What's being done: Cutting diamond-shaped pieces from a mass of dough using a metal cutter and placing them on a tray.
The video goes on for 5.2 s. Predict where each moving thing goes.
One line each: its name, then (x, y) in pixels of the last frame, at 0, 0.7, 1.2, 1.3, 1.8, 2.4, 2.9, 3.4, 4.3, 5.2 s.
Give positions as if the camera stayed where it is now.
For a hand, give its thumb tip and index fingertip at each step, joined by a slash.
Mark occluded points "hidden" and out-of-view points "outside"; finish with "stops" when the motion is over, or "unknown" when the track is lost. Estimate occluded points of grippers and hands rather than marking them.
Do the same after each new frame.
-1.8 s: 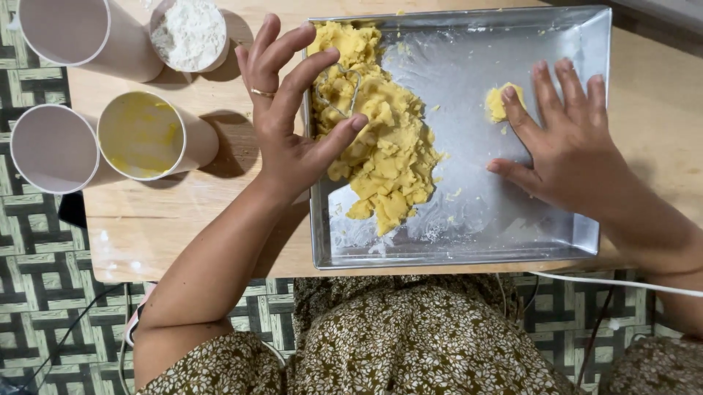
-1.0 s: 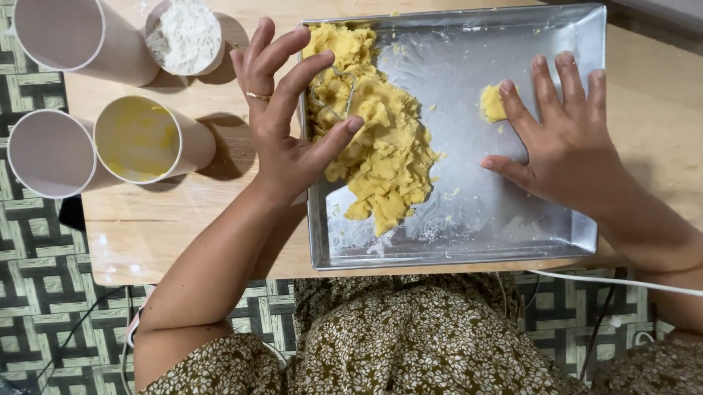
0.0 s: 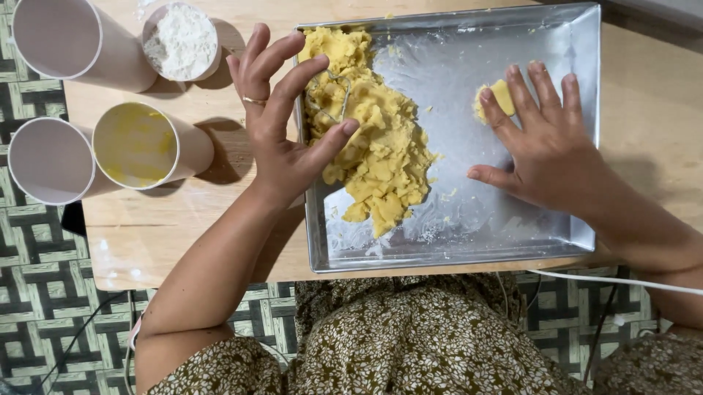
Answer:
small metal cutter: (328, 100) (328, 101) (333, 102) (352, 115) (388, 147) (529, 99) (500, 106) (506, 104) (504, 102) (496, 105)
left hand: (354, 117)/(328, 70) (353, 117)/(327, 70) (361, 122)/(335, 76) (376, 134)/(353, 90) (401, 176)/(386, 126) (392, 145)/(370, 97) (386, 136)/(370, 96) stops
right hand: (472, 175)/(486, 96) (486, 160)/(503, 83) (501, 153)/(520, 73) (510, 148)/(527, 63) (376, 187)/(392, 84) (538, 117)/(517, 89) (515, 117)/(489, 98) (522, 131)/(504, 85) (521, 121)/(506, 84) (503, 119)/(489, 88)

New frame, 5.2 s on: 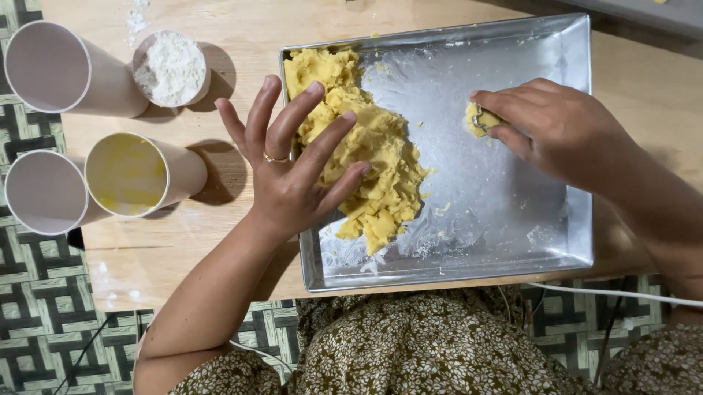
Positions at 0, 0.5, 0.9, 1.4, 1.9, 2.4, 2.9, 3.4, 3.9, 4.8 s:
small flat piece of yellow dough: (480, 120) (480, 120) (480, 120) (480, 120) (480, 120) (489, 116) (490, 115) (484, 116) (481, 113) (460, 116)
right hand: (493, 133)/(477, 103) (491, 137)/(469, 100) (489, 133)/(467, 98) (501, 135)/(483, 94) (496, 142)/(494, 79) (505, 131)/(491, 83) (515, 114)/(508, 91) (511, 109)/(491, 93) (509, 96)/(485, 87) (489, 110)/(451, 90)

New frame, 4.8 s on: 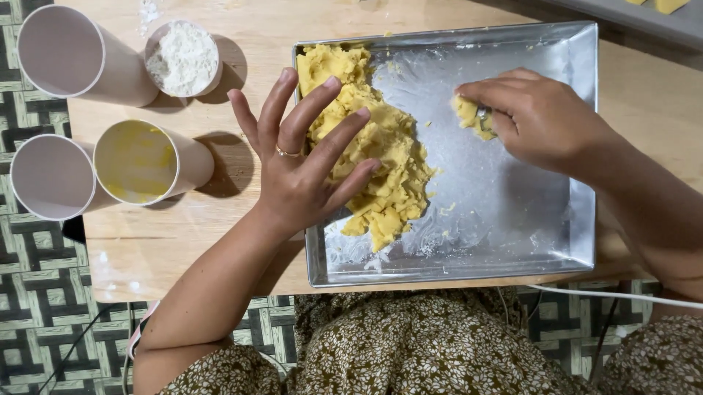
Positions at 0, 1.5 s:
small flat piece of yellow dough: (471, 114) (485, 162)
right hand: (497, 111)/(461, 90) (512, 176)/(486, 168)

